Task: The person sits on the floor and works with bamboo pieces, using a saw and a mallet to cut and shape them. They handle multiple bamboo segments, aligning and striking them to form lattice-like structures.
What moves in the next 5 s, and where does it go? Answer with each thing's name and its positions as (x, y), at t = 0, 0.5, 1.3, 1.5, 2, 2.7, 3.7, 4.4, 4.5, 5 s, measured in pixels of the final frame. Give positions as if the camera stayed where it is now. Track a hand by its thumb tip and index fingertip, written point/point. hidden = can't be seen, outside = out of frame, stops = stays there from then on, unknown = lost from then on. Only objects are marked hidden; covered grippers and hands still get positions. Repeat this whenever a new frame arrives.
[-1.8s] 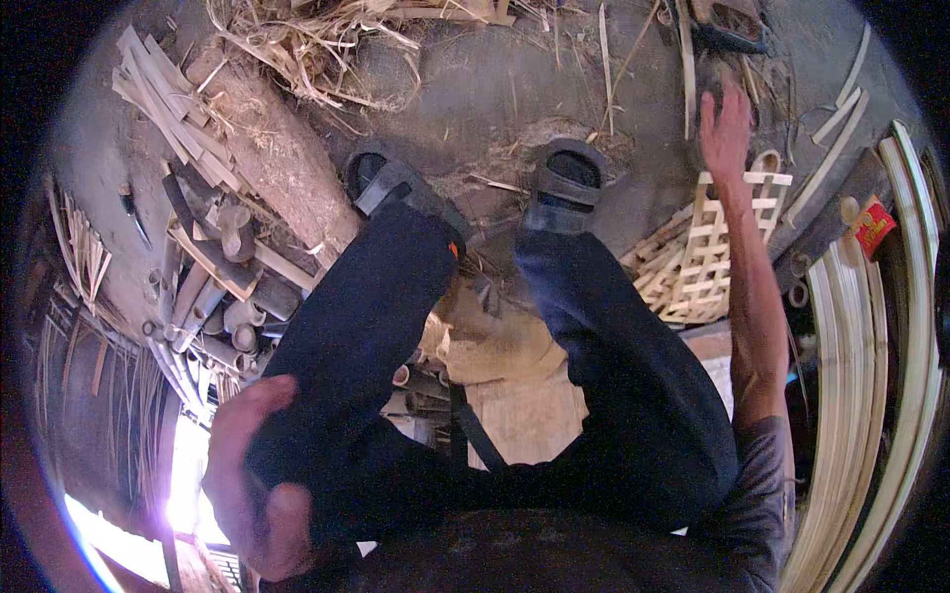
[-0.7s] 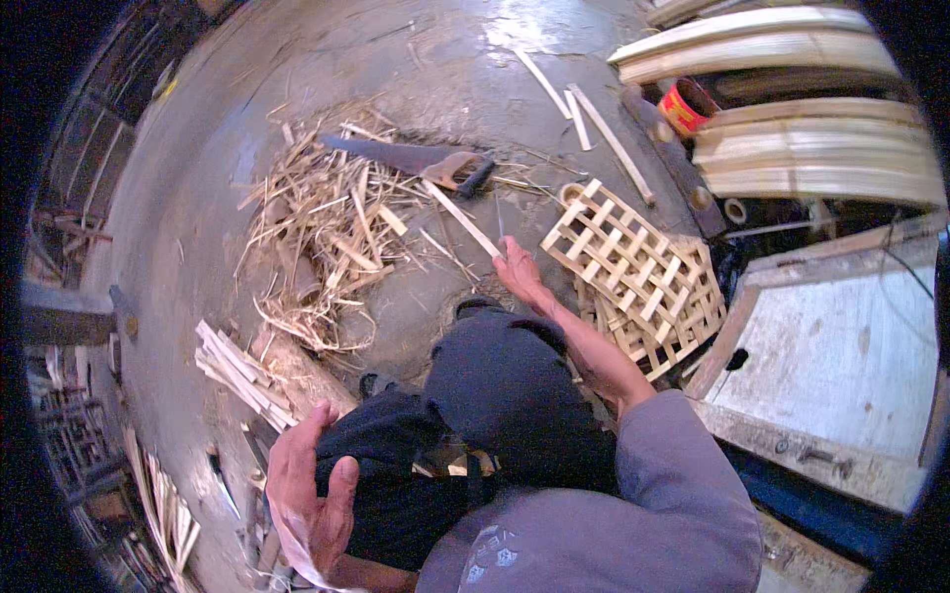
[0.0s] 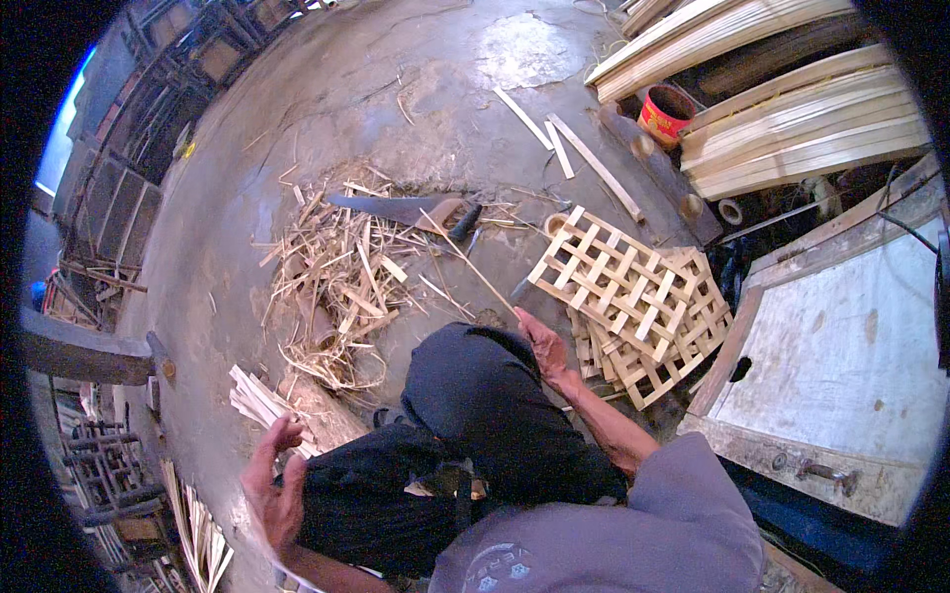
long thin bamboo strip: (472, 267) (353, 335) (336, 418) (329, 410) (344, 390) (366, 395) (380, 396) (361, 298) (362, 296) (507, 193)
short flat bamboo strip: (560, 150) (560, 150) (575, 151) (590, 156) (572, 250) (569, 247) (567, 247) (420, 294) (424, 295) (535, 200)
left hand: (298, 455)/(282, 419) (366, 333)/(373, 326) (354, 466)/(357, 461) (350, 459)/(353, 452) (365, 436)/(369, 431) (385, 443)/(388, 435) (394, 443)/(398, 438) (385, 307)/(394, 301) (390, 307)/(396, 298) (430, 358)/(435, 356)
right hand: (522, 337)/(521, 319) (440, 353)/(421, 333) (584, 178)/(592, 173) (587, 193)/(589, 194) (564, 285)/(565, 287) (561, 281)/(563, 284) (561, 281)/(563, 285) (437, 348)/(436, 346) (437, 343)/(437, 341) (538, 244)/(539, 243)

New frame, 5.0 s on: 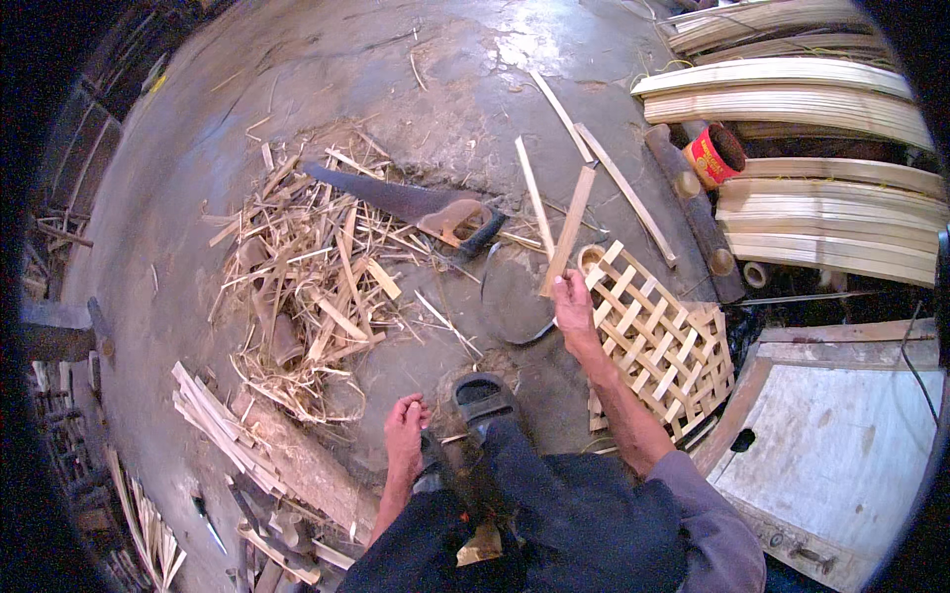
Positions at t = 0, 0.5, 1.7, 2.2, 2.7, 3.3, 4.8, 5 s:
short flat bamboo strip: (568, 230) (383, 412) (396, 469) (386, 508) hidden hidden (398, 480) (404, 445)
dark bamboo tube: hidden hidden outside outside outside outside outside (272, 579)
left hand: (416, 402)/(420, 397) (381, 397)/(378, 382) (400, 541)/(393, 537) (438, 556)/(410, 575) (439, 551)/(410, 570) (446, 553)/(417, 573) outside (269, 580)/(263, 561)
right hand: (558, 279)/(557, 277) (447, 412)/(443, 400) (465, 397)/(470, 392) (434, 430)/(438, 422) (427, 437)/(429, 428) (413, 447)/(415, 437) (409, 422)/(407, 410) (454, 383)/(451, 368)

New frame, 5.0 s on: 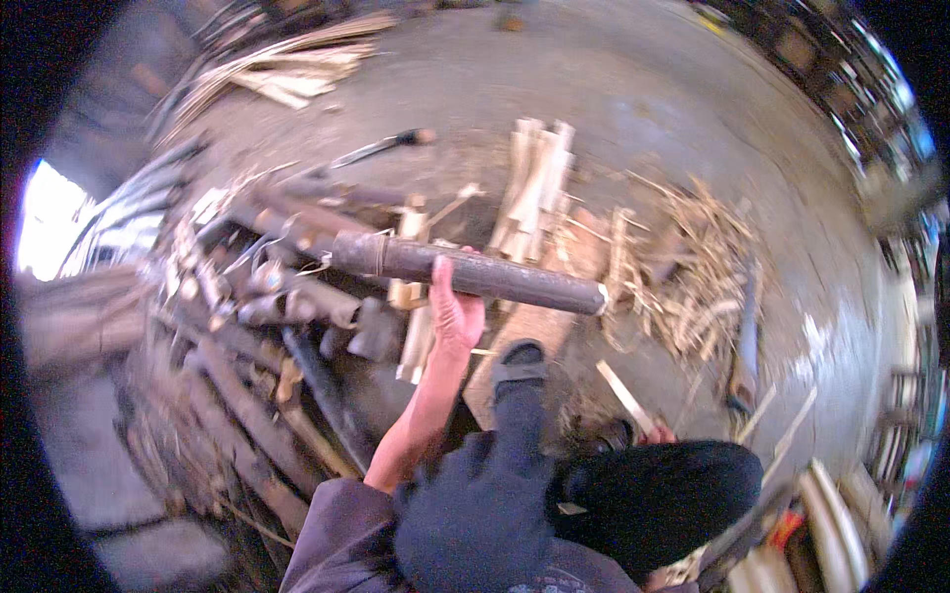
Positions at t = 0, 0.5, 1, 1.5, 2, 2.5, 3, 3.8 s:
short flat bamboo strip: (626, 400) (645, 412) (601, 391) stops
dark bamboo tube: (468, 273) (557, 317) (554, 317) (617, 293) (641, 293) (656, 309) stops
pale flat bamboo slat: hidden hidden hidden (552, 172) (596, 263) (633, 285) (642, 287) (640, 292)
left hand: (443, 260)/(454, 248) (481, 289)/(479, 288) (490, 276)/(476, 277) (530, 210)/(519, 204) (571, 316)/(571, 315) (602, 354)/(602, 354) (608, 359)/(607, 357) (612, 361)/(611, 360)
right hand: (651, 420)/(659, 414) (692, 431)/(701, 419) (629, 385)/(658, 348) (606, 383)/(630, 362) (621, 360)/(627, 351) (638, 354)/(619, 358) stops

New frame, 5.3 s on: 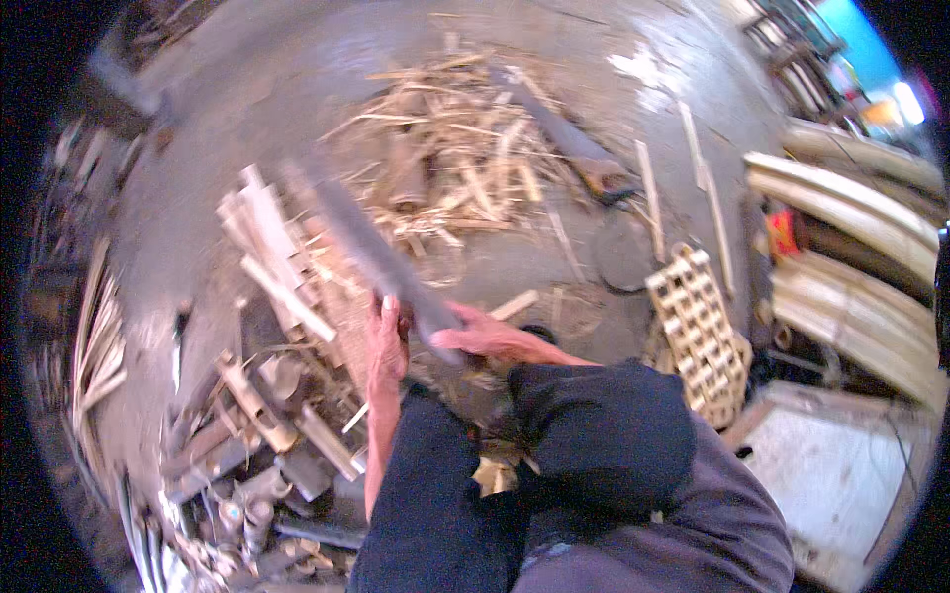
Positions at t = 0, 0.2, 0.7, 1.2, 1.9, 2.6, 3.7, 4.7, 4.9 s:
dark bamboo tube: (378, 259) (350, 217) (442, 243) (433, 257) (462, 314) (608, 244) (466, 276) (446, 281) (452, 267)
woven bamboo lattice panel: (693, 326) (693, 326) (693, 326) (709, 288) (553, 241) (567, 242) (469, 283) (457, 265) (448, 242)
left hand: (387, 300)/(370, 289) (400, 274)/(364, 258) (409, 322)/(379, 273) (404, 332)/(375, 292) (442, 340)/(448, 291) (513, 241)/(510, 245) (402, 279)/(411, 281) (390, 240)/(371, 252) (366, 216)/(354, 221)
right hand: (435, 340)/(424, 312) (458, 324)/(456, 280) (662, 324)/(670, 295) (686, 282)/(676, 247) (549, 321)/(543, 283) (628, 337)/(638, 308) (534, 334)/(534, 302) (519, 327)/(522, 299) (523, 259)/(515, 267)

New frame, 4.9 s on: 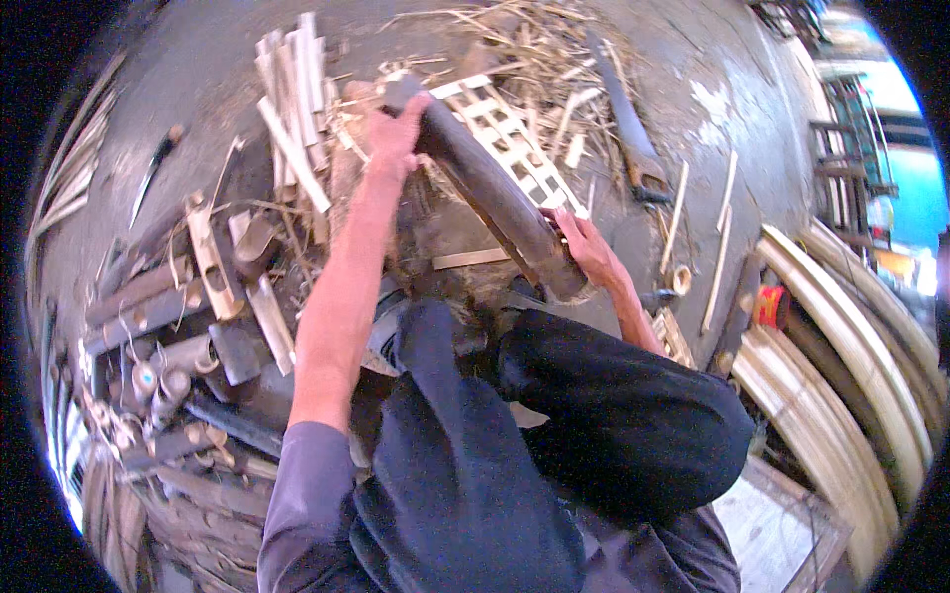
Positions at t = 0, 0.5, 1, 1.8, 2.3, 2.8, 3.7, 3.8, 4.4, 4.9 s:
dark bamboo tube: (487, 185) (502, 170) (502, 163) (493, 169) (495, 171) (496, 165) (495, 177) (497, 178) (489, 177) (485, 181)
woven bamboo lattice panel: (497, 160) (523, 151) (515, 157) (512, 158) (515, 156) (511, 153) (509, 158) (511, 160) (506, 160) (505, 165)
left hand: (430, 97)/(408, 99) (433, 68)/(413, 86) (460, 85)/(416, 91) (442, 81)/(423, 93) (444, 83)/(408, 93) (459, 94)/(419, 107) (453, 99)/(417, 109) (459, 103)/(420, 114) (450, 104)/(406, 102) (446, 108)/(393, 99)
right hand: (560, 211)/(542, 216) (591, 239)/(578, 226) (574, 261)/(571, 239) (576, 248)/(561, 235) (586, 249)/(565, 241) (584, 254)/(565, 244) (578, 258)/(559, 248) (579, 260)/(559, 251) (571, 258)/(552, 250) (569, 260)/(547, 253)

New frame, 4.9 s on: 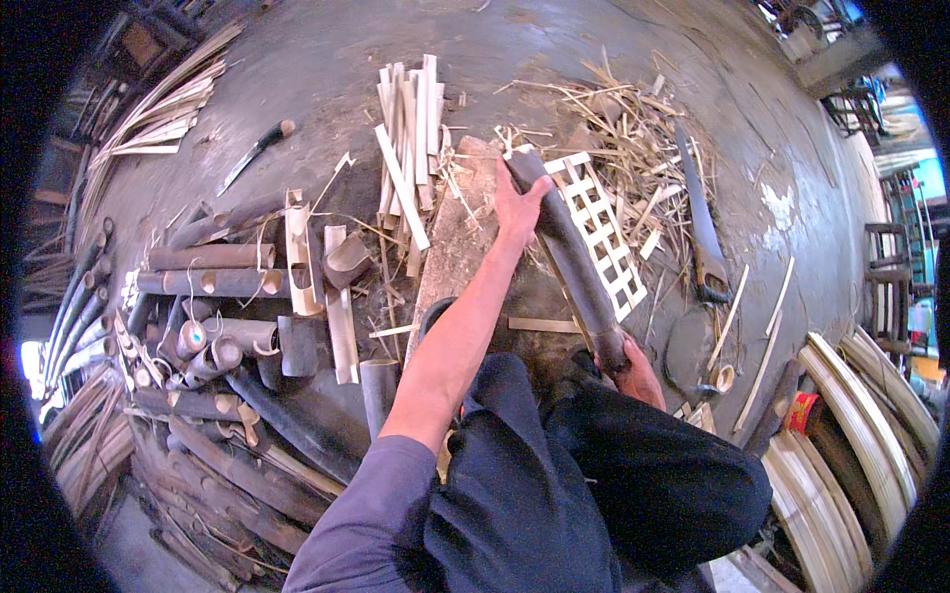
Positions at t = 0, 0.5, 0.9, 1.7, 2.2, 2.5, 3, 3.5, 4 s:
left hand: (546, 182)/(498, 162) (549, 177)/(501, 153) (549, 180)/(493, 156) (545, 181)/(497, 158) (535, 184)/(487, 184) (547, 188)/(492, 190) (554, 185)/(511, 186) stops
right hand: (629, 341)/(610, 332) (626, 345)/(614, 334) (619, 347)/(609, 335) (623, 348)/(613, 338) (616, 351)/(611, 340) (627, 350)/(618, 343) (619, 367)/(623, 343) (632, 355)/(624, 340) (633, 351)/(625, 340)

